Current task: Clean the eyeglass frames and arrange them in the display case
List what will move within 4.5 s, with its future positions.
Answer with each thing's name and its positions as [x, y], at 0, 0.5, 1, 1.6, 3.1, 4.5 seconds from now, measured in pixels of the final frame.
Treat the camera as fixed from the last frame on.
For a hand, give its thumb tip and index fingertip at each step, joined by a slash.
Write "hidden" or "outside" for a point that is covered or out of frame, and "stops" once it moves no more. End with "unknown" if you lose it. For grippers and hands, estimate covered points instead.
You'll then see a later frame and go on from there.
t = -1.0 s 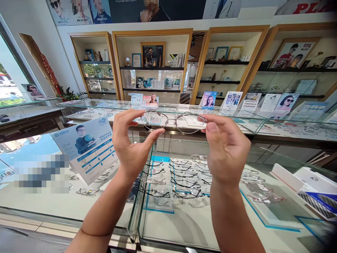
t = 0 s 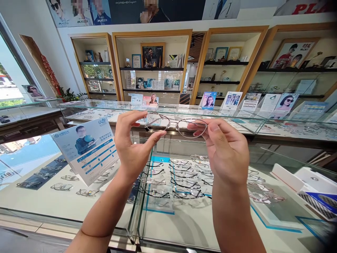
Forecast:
thin round metal eyeglasses: [176, 126] [174, 125] [170, 126] [168, 145] [156, 151] hidden
left hand: [164, 131]/[147, 114] [165, 132]/[147, 115] [163, 132]/[146, 114] [165, 136]/[173, 141] [122, 198]/[119, 201] outside
right hand: [208, 123]/[196, 124] [206, 122]/[195, 123] [201, 123]/[192, 129] [171, 147]/[167, 133] [154, 152]/[154, 154] outside

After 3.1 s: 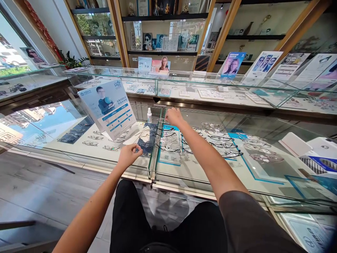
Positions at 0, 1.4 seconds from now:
left hand: [141, 151]/[139, 153] [170, 188]/[168, 188]
right hand: [166, 119]/[166, 121] outside

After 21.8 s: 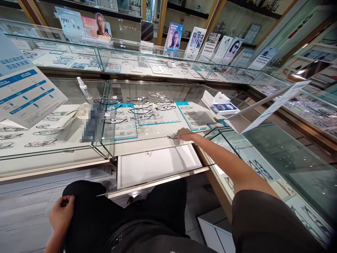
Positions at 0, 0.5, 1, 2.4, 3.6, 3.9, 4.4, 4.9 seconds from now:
black-framed eyeglasses: [165, 108] [165, 108] [165, 108] [166, 156] [173, 124] stops

